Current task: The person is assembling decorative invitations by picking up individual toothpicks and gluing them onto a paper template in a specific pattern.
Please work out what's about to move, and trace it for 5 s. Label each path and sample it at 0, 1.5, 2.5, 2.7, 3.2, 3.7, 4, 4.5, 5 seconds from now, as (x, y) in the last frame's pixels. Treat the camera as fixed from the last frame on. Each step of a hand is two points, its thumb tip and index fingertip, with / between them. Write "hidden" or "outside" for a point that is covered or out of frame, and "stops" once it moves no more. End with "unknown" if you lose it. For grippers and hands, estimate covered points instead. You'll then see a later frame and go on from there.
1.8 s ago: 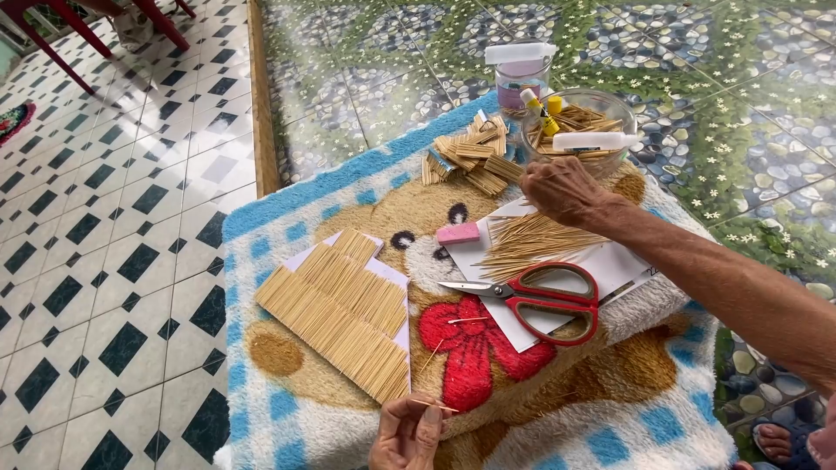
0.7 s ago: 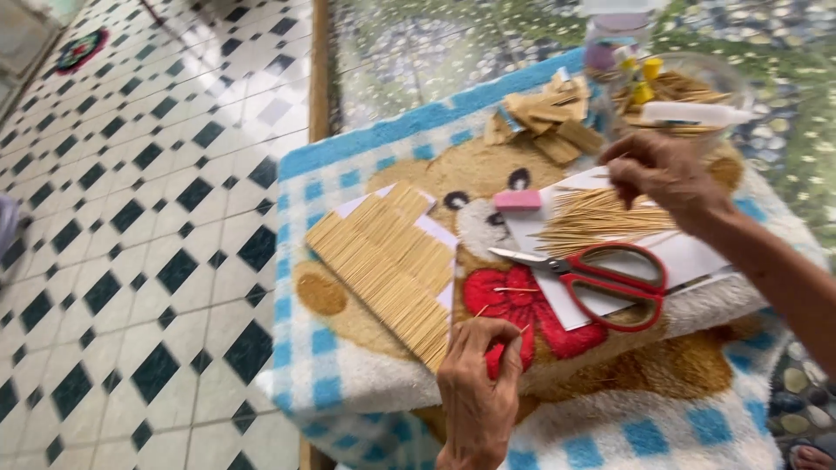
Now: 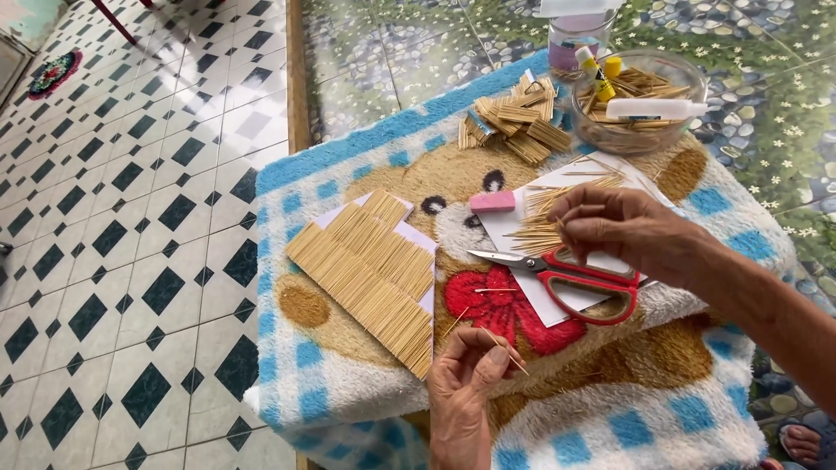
short toothpick piece: (554, 223) hidden (426, 290) (427, 291) (440, 279) (434, 285) (422, 283) (418, 293) (403, 295)
left hand: (504, 348)/(497, 347) (328, 274)/(331, 271) (262, 283)/(268, 280) stops
right hand: (574, 230)/(557, 221) (546, 290)/(551, 290) (423, 282)/(429, 280) (422, 282)/(429, 278) (456, 287)/(446, 281) (448, 293)/(440, 283) (430, 285)/(415, 272) (425, 291)/(407, 284) (418, 283)/(400, 287)

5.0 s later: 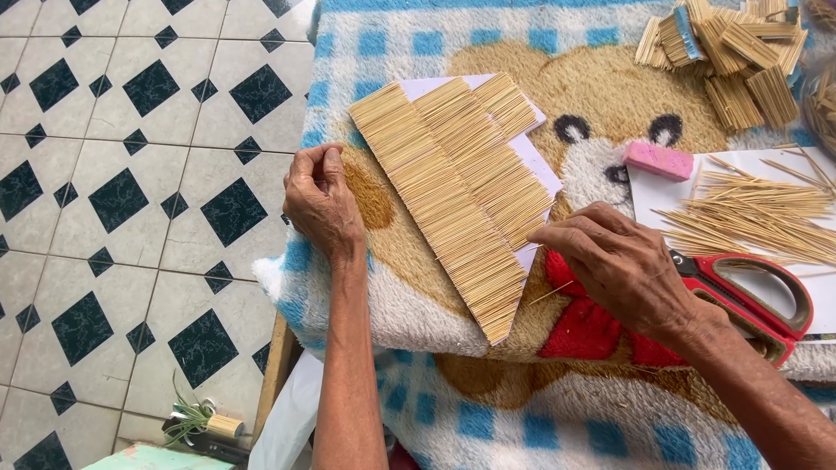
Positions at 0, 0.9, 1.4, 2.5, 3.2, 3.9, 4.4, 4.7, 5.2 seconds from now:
right hand: (562, 242)/(534, 236) (559, 242)/(523, 232) (563, 247)/(545, 226) (565, 262)/(541, 242) (569, 261)/(544, 234) (569, 257)/(548, 238) (566, 264)/(537, 251) (560, 267)/(533, 246) (555, 269)/(529, 252)

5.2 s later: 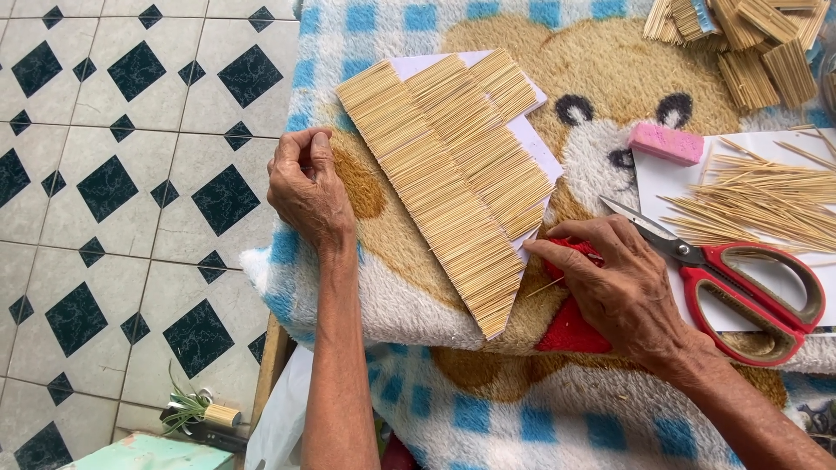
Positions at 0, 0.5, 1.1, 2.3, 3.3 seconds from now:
left hand: (319, 136)/(328, 131) (318, 135)/(326, 130) (319, 134)/(326, 131) (326, 132)/(333, 130) (303, 134)/(306, 141)
right hand: (557, 262)/(530, 244) (559, 261)/(530, 243) (557, 262)/(528, 240) (562, 260)/(533, 238) outside

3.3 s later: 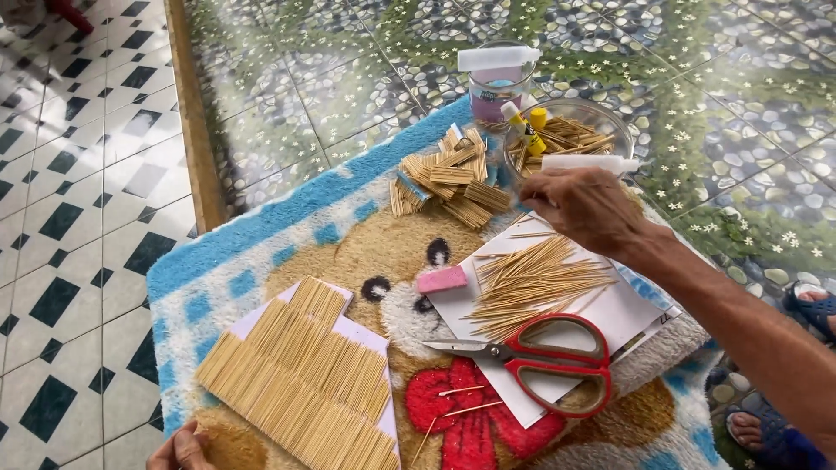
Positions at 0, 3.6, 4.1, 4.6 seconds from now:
right hand: (530, 201)/(522, 201) (596, 220)/(590, 219) (578, 226)/(560, 233) (557, 246)/(528, 241)

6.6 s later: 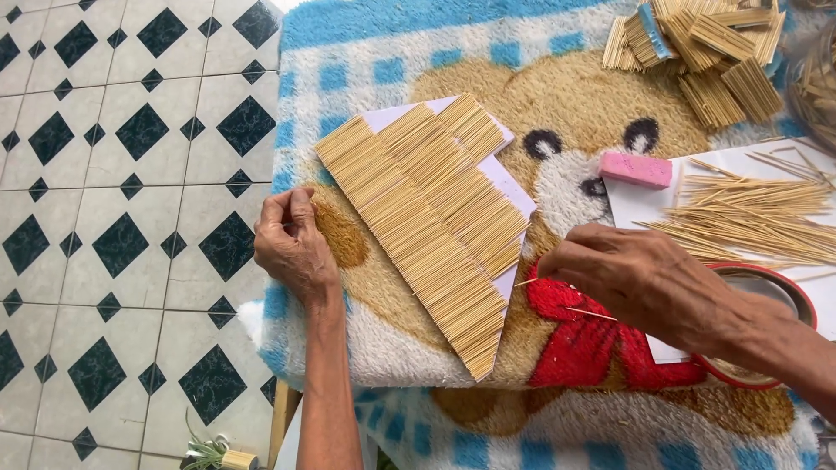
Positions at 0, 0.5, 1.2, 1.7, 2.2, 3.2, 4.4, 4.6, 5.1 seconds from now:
thin wooden toothpick: (528, 281) (536, 268) (533, 290) (525, 268) (525, 266) (511, 266) stops
right hand: (569, 275)/(544, 273) (563, 268)/(553, 254) (541, 294)/(538, 287) (542, 265)/(546, 255) (544, 261)/(549, 240) (528, 259)/(526, 233) (527, 262)/(529, 231) (525, 264)/(528, 233) (527, 271)/(533, 246)

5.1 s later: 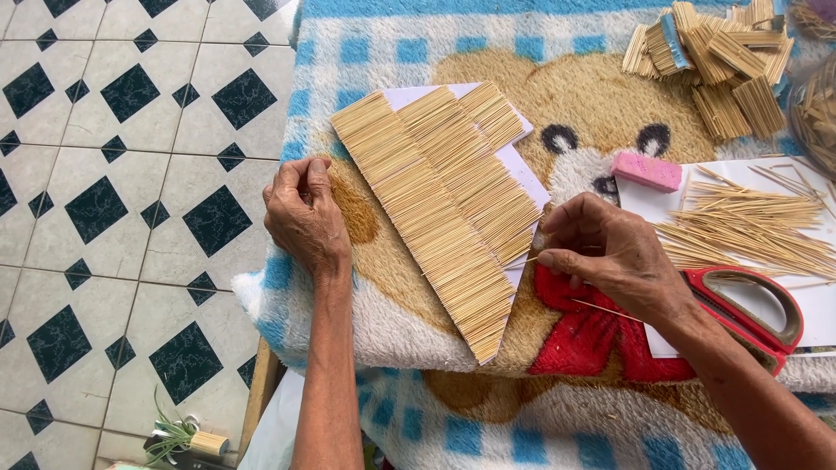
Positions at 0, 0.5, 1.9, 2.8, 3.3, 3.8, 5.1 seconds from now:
thin wooden toothpick: (522, 261) (565, 287) outside outside outside outside outside
left hand: (316, 162)/(324, 161) (315, 162)/(327, 162) outside outside outside outside outside
right hand: (539, 262)/(547, 238) (596, 295)/(586, 283) outside outside outside outside outside

